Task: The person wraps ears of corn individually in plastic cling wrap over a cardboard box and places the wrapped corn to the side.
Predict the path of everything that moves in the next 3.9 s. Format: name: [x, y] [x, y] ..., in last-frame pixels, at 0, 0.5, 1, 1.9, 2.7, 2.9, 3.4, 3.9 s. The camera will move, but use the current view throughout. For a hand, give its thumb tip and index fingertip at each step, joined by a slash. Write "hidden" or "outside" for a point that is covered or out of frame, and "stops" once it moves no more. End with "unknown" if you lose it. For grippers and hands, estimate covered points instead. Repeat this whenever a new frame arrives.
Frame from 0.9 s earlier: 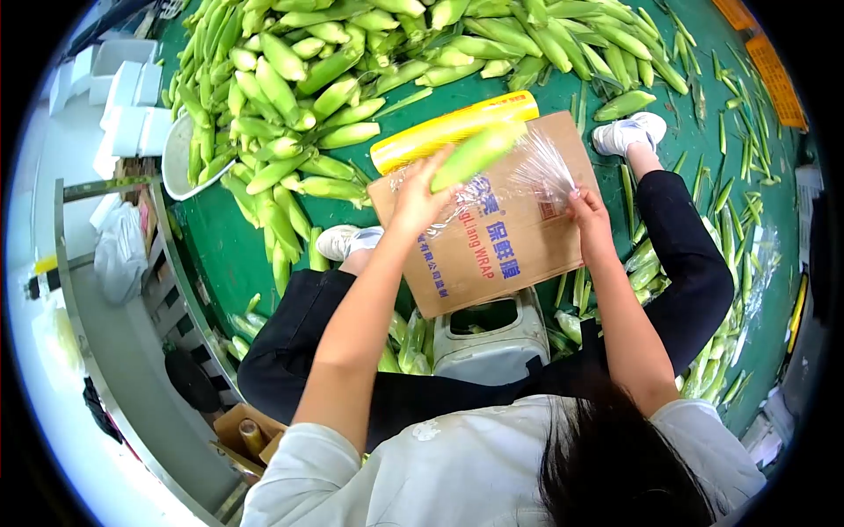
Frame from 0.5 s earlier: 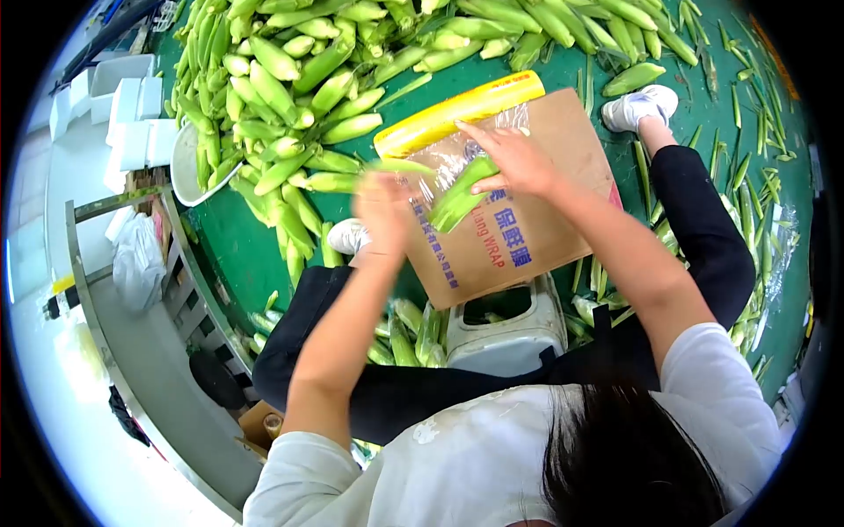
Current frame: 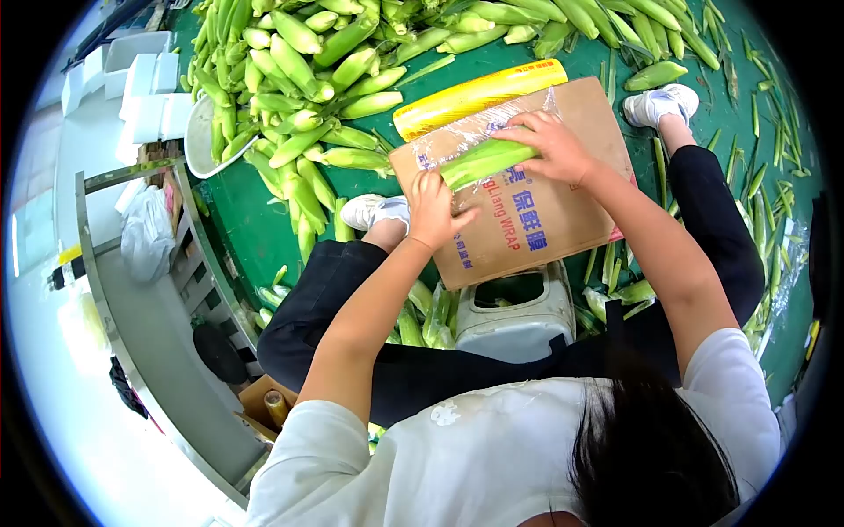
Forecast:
ear of corn in green husk: [485, 162] [494, 206] [492, 158] [526, 247] [688, 360] [696, 488] hidden hidden
sheet of clear cling wrap: [477, 137] [494, 165] [506, 130] [499, 155] [509, 156] stops
left hand: [450, 198]/[449, 184] [463, 199]/[465, 193] [471, 67]/[482, 46] [556, 181]/[578, 161] [628, 410]/[634, 372] [632, 506]/[637, 485] [435, 143]/[444, 149] [355, 151]/[359, 163]
right hand: [521, 166]/[495, 135] [521, 206]/[506, 177] [481, 159]/[477, 139] [517, 273]/[512, 256] [727, 382]/[745, 299] [743, 481]/[756, 463] [647, 408]/[645, 390] [725, 197]/[721, 176]

